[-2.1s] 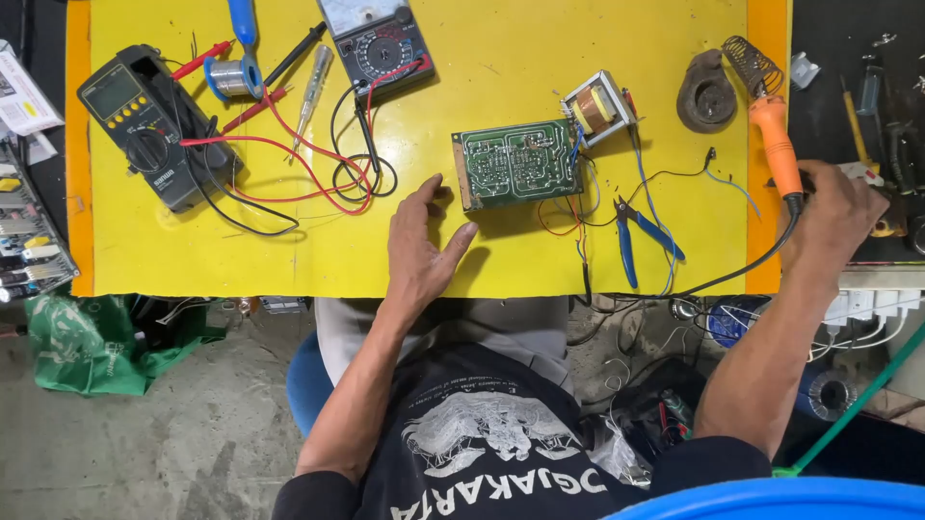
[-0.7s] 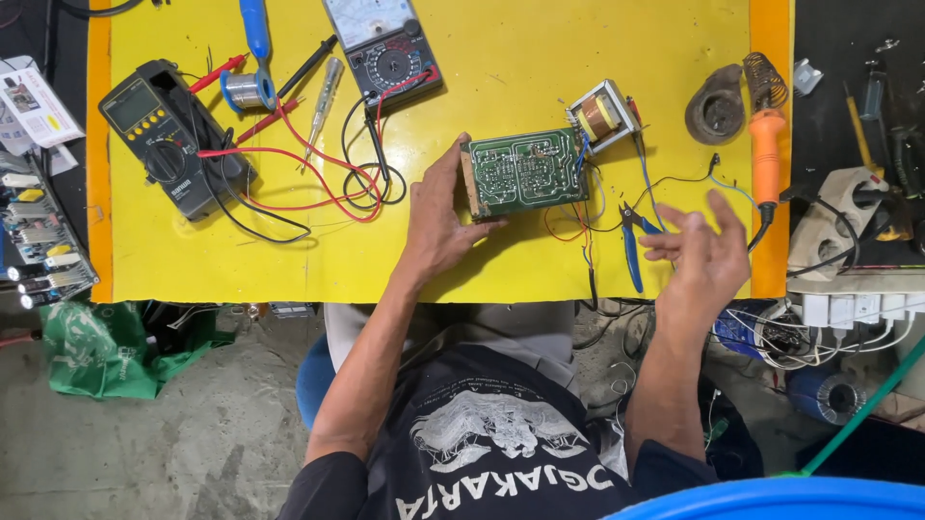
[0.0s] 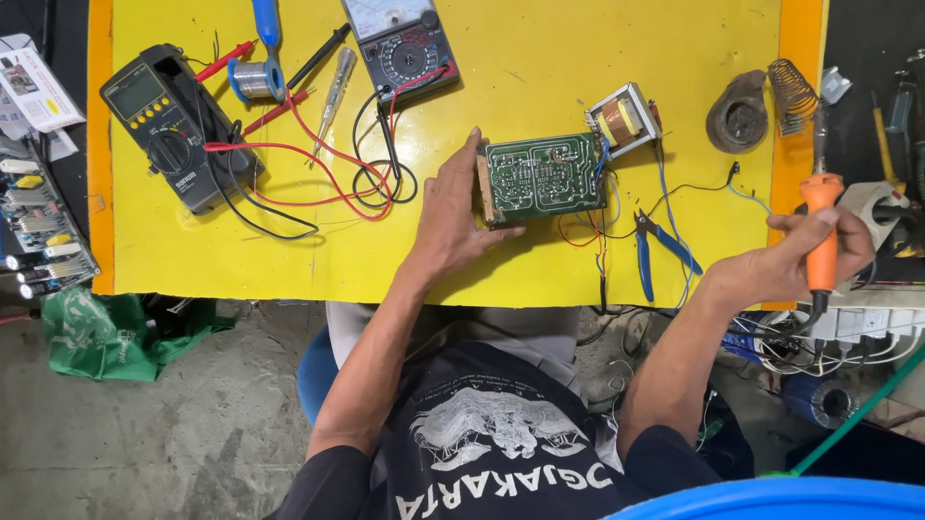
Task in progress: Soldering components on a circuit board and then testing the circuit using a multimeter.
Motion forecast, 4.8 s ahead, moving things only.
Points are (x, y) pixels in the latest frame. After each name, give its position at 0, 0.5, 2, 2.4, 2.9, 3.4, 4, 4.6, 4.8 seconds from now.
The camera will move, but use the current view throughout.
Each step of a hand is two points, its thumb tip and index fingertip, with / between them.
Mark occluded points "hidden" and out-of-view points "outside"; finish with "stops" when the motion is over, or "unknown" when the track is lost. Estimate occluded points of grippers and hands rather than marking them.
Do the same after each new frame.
orange-handled soldering iron: (821, 205) (714, 245) (626, 235) (628, 238) (626, 238) (630, 240) (632, 252) (620, 276) (617, 279)
left hand: (526, 232)/(474, 134) (515, 227)/(491, 144) (510, 230)/(492, 143) (511, 230)/(492, 143) (512, 227)/(493, 140) (517, 227)/(494, 142) (517, 232)/(494, 142) (521, 234)/(502, 138) (522, 232)/(501, 138)
right hand: (831, 218)/(831, 218) (710, 253)/(736, 238) (615, 218)/(624, 217) (620, 222)/(628, 221) (621, 223)/(627, 222) (616, 222)/(627, 222) (633, 247)/(638, 234) (606, 273)/(614, 263) (606, 275)/(612, 265)

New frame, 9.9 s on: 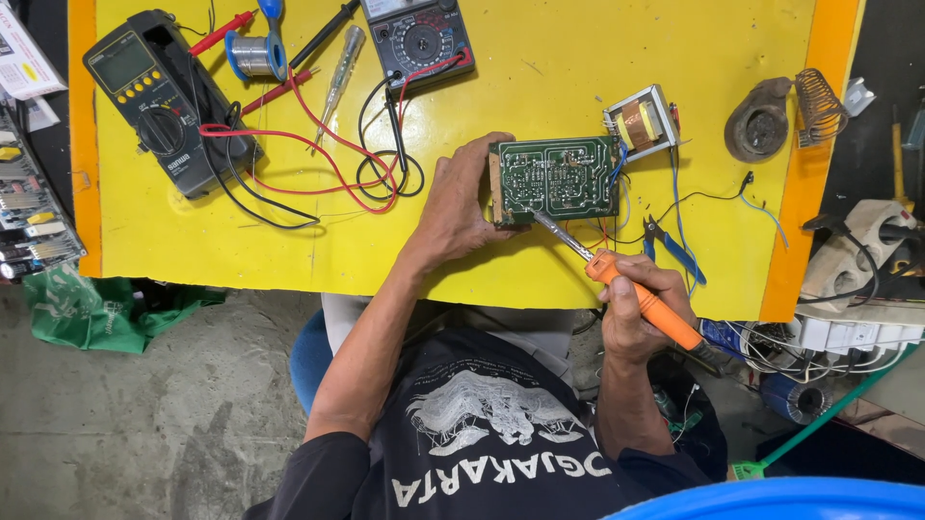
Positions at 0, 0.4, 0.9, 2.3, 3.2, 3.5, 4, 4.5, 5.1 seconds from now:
orange-handled soldering iron: (620, 282) (622, 287) (618, 284) (854, 241) (680, 285) (659, 286) (654, 287) (648, 287) (639, 289)
right hand: (616, 278)/(618, 269) (618, 284)/(620, 273) (615, 280)/(617, 271) (875, 236)/(868, 245) (674, 282)/(683, 267) (655, 282)/(659, 271) (653, 285)/(657, 272) (646, 286)/(647, 273) (639, 285)/(641, 276)

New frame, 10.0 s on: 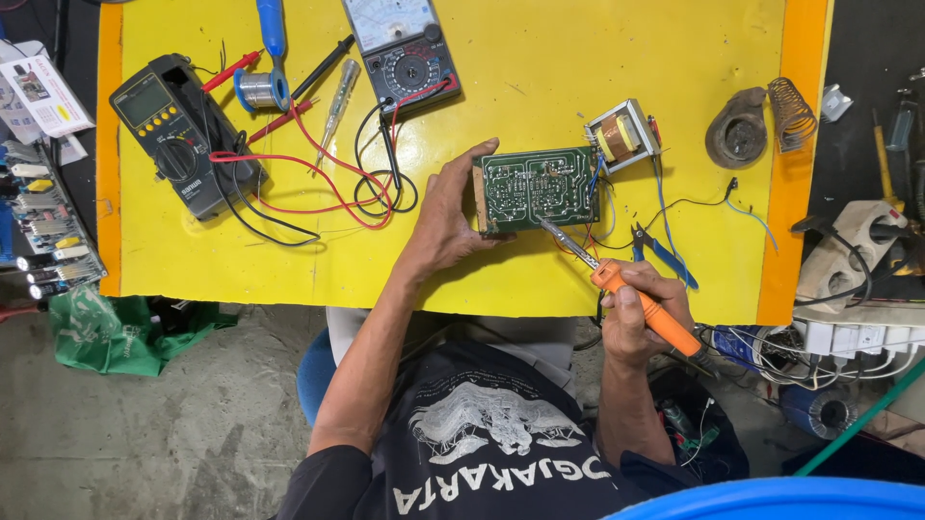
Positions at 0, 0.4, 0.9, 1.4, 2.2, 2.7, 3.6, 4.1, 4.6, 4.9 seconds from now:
orange-handled soldering iron: (623, 289) (618, 277) (616, 268) (614, 268) (610, 269) (609, 267) (626, 270) (614, 268) (596, 279) (603, 284)
right hand: (621, 283)/(625, 273) (617, 274)/(624, 265) (615, 265)/(622, 253) (613, 262)/(622, 253) (611, 263)/(618, 252) (610, 262)/(618, 252) (629, 271)/(639, 257) (615, 270)/(626, 256) (578, 280)/(598, 268) (595, 284)/(609, 273)

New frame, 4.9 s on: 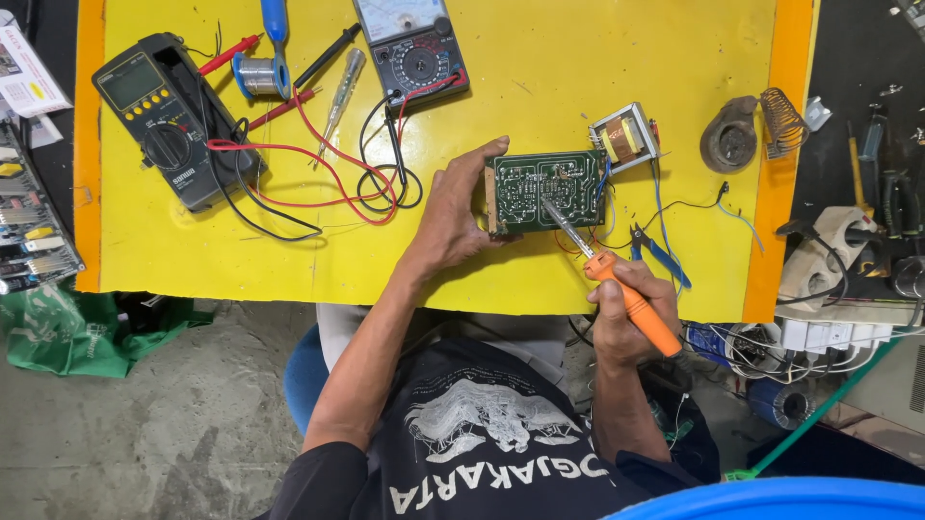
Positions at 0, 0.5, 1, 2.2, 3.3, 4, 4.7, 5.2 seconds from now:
orange-handled soldering iron: (613, 283) (655, 245) (646, 225) (642, 228) (640, 228) (644, 230) (651, 243) (644, 252)
right hand: (606, 282)/(619, 272) (660, 234)/(658, 226) (643, 207)/(644, 206) (642, 213)/(646, 212) (640, 214)/(643, 215) (646, 218)/(649, 218) (651, 231)/(655, 229) (646, 244)/(650, 237)

